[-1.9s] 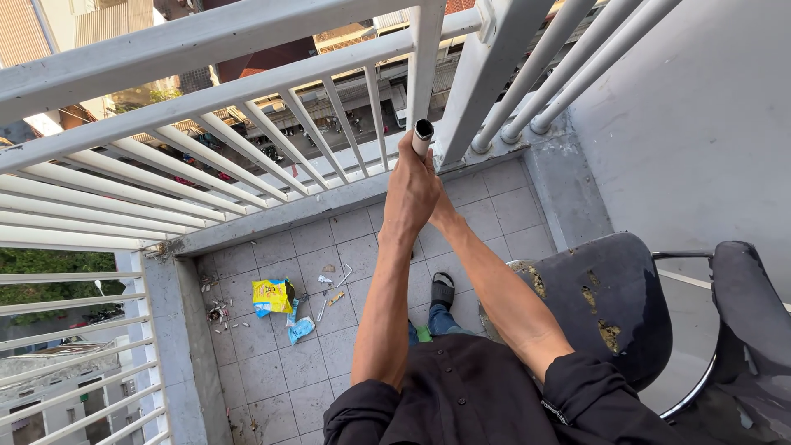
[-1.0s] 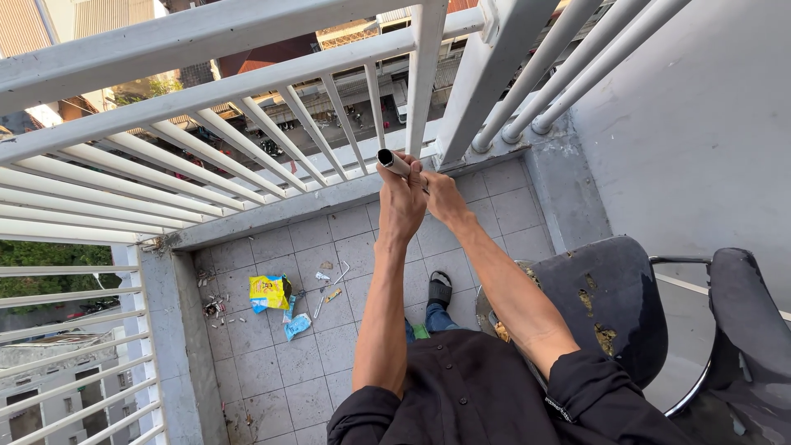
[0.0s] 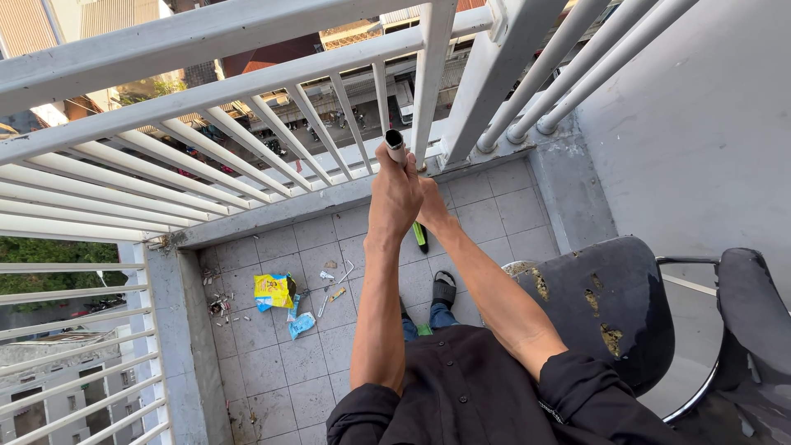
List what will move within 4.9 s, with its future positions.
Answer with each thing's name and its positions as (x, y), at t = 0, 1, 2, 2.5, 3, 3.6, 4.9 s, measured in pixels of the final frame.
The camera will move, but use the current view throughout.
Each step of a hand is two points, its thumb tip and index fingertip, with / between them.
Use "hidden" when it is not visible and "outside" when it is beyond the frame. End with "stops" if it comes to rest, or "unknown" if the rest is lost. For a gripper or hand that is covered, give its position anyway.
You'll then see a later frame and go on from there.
broom with metal handle and green head: (403, 171) (406, 163) (368, 179) (350, 181) (359, 166) (373, 163) (341, 187)
left hand: (410, 156)/(394, 144) (416, 146)/(406, 139) (363, 167)/(330, 143) (345, 164)/(319, 141) (359, 155)/(337, 130) (376, 154)/(353, 128) (335, 174)/(315, 163)
right hand: (394, 191)/(399, 183) (392, 188)/(397, 181) (366, 192)/(369, 187) (343, 192)/(345, 176) (356, 192)/(363, 187) (370, 189)/(376, 181) (342, 201)/(345, 189)

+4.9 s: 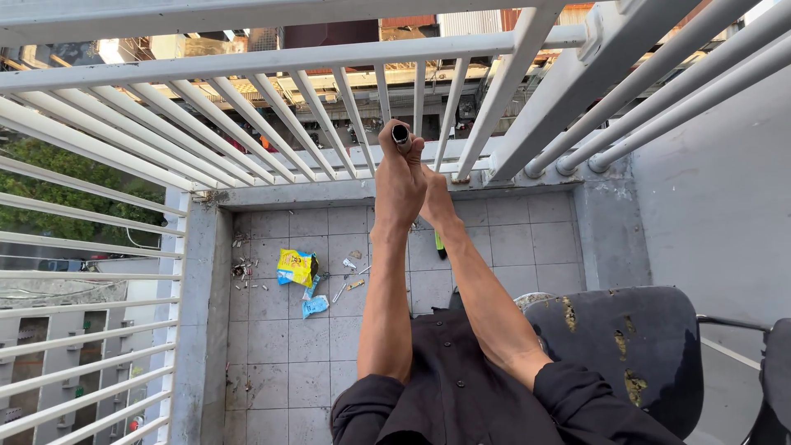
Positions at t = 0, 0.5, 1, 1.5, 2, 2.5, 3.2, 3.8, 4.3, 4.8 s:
broom with metal handle and green head: (412, 162) (391, 161) (386, 166) (391, 181) (403, 189) (380, 186) (368, 180) (392, 175) (405, 182) (421, 196)
left hand: (418, 143)/(403, 127) (393, 148)/(381, 126) (385, 155)/(372, 131) (390, 163)/(370, 145) (401, 171)/(384, 157) (376, 169)/(360, 155) (367, 166)/(351, 147) (395, 165)/(379, 142) (406, 168)/(393, 153) (421, 181)/(409, 166)
right hand: (403, 181)/(408, 170) (370, 186)/(379, 168) (368, 191)/(376, 188) (381, 198)/(385, 179) (403, 200)/(407, 194) (372, 203)/(381, 195) (361, 198)/(367, 194) (379, 199)/(388, 190) (402, 201)/(408, 197) (416, 207)/(420, 203)

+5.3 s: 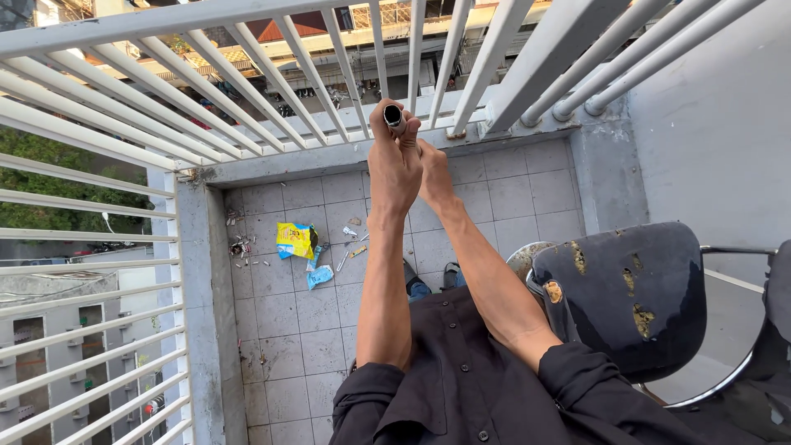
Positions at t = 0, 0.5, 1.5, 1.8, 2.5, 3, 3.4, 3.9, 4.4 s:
broom with metal handle and green head: (409, 142) (368, 141) (320, 163) (315, 169) (332, 176) (329, 171) (318, 184) (320, 180) (327, 161)
left hand: (416, 122)/(398, 105) (368, 120)/(349, 106) (305, 135)/(281, 129) (297, 145)/(275, 143) (317, 153)/(294, 155) (316, 150)/(295, 151) (301, 163)/(278, 166) (305, 159)/(280, 160) (329, 147)/(315, 151)
right hand: (399, 156)/(403, 153) (364, 157)/(368, 151) (319, 182)/(315, 166) (318, 195)/(312, 176) (333, 199)/(327, 183) (333, 199)/(328, 188) (327, 211)/(319, 197) (334, 212)/(332, 198) (339, 163)/(327, 159)

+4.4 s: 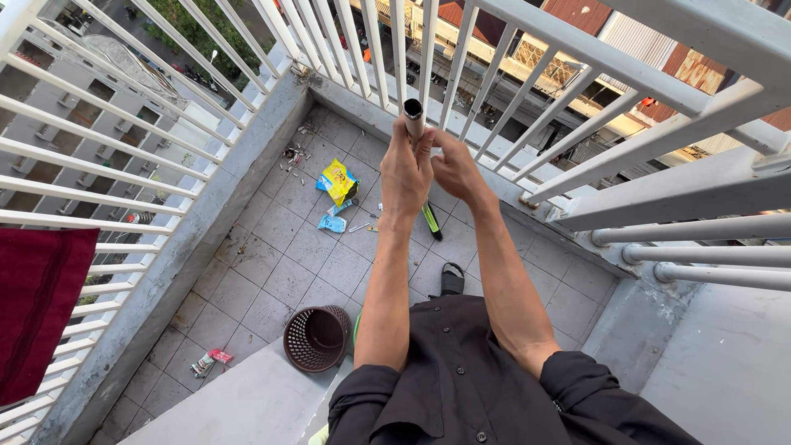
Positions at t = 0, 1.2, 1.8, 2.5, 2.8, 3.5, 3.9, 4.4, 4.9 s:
broom with metal handle and green head: (419, 140) (439, 129) (408, 129) (378, 124) (401, 124) (455, 153) (443, 180) (424, 222) (428, 224)
left hand: (431, 130)/(418, 125) (447, 143)/(441, 130) (415, 145)/(408, 128) (363, 112)/(353, 93) (405, 104)/(392, 93) (456, 136)/(445, 132) (443, 168)/(431, 162) (432, 219)/(422, 214) (439, 218)/(425, 215)
right hand: (425, 149)/(418, 139) (427, 137)/(428, 113) (395, 136)/(395, 119) (369, 137)/(366, 119) (399, 164)/(395, 146) (442, 168)/(426, 152) (433, 194)/(423, 184) (422, 235)/(411, 224) (425, 245)/(411, 229)

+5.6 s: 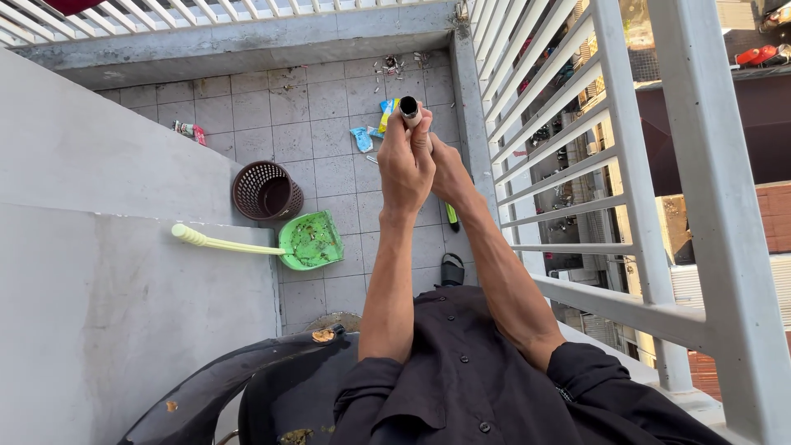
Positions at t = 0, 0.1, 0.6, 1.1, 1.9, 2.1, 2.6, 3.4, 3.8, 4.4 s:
broom with metal handle and green head: (421, 137) (429, 142) (434, 148) (422, 144) (424, 137) (429, 135) (423, 141) (438, 150) (424, 148) (408, 144)
left hand: (422, 121)/(421, 112) (425, 126)/(427, 118) (433, 133)/(432, 123) (424, 130)/(424, 120) (430, 125)/(421, 108) (437, 124)/(426, 105) (428, 125)/(426, 115) (440, 134)/(441, 128) (429, 133)/(427, 128) (412, 129)/(407, 117)
right hand: (408, 159)/(413, 146) (415, 160)/(424, 151) (420, 159)/(424, 148) (407, 163)/(411, 141) (397, 172)/(406, 161) (397, 171)/(407, 154) (406, 163)/(409, 147) (422, 163)/(425, 150) (406, 166)/(409, 149) (389, 173)/(394, 161)

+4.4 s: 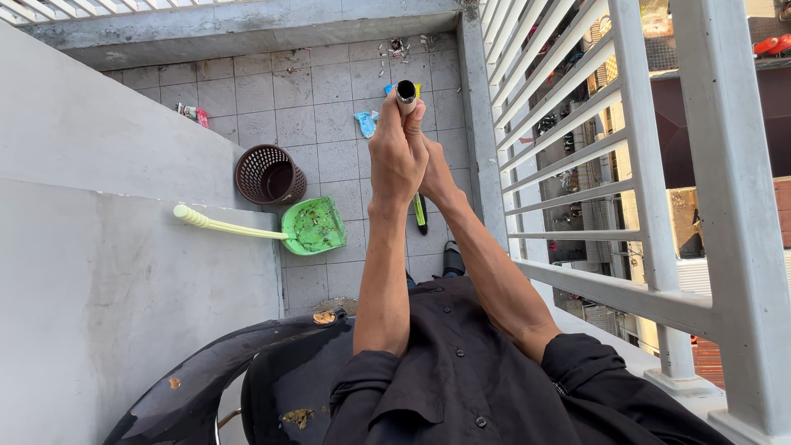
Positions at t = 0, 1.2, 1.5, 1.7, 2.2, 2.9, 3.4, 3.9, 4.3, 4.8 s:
broom with metal handle and green head: (412, 124) (430, 128) (435, 129) (435, 131) (427, 124) (426, 119) (432, 116) (426, 116) (432, 124) (435, 130)
left hand: (416, 105)/(411, 94) (428, 111)/(430, 103) (431, 111)/(434, 103) (431, 113)/(434, 103) (431, 108)/(429, 100) (435, 103)/(430, 89) (440, 102)/(432, 83) (435, 102)/(431, 93) (433, 107)/(432, 96) (433, 111)/(433, 104)
right hand: (392, 155)/(398, 142) (418, 140)/(424, 136) (422, 139)/(428, 137) (419, 141)/(426, 140) (411, 141)/(415, 125) (404, 150)/(411, 144) (405, 153)/(411, 145) (406, 147)/(412, 127) (417, 140)/(420, 128) (418, 140)/(422, 132)

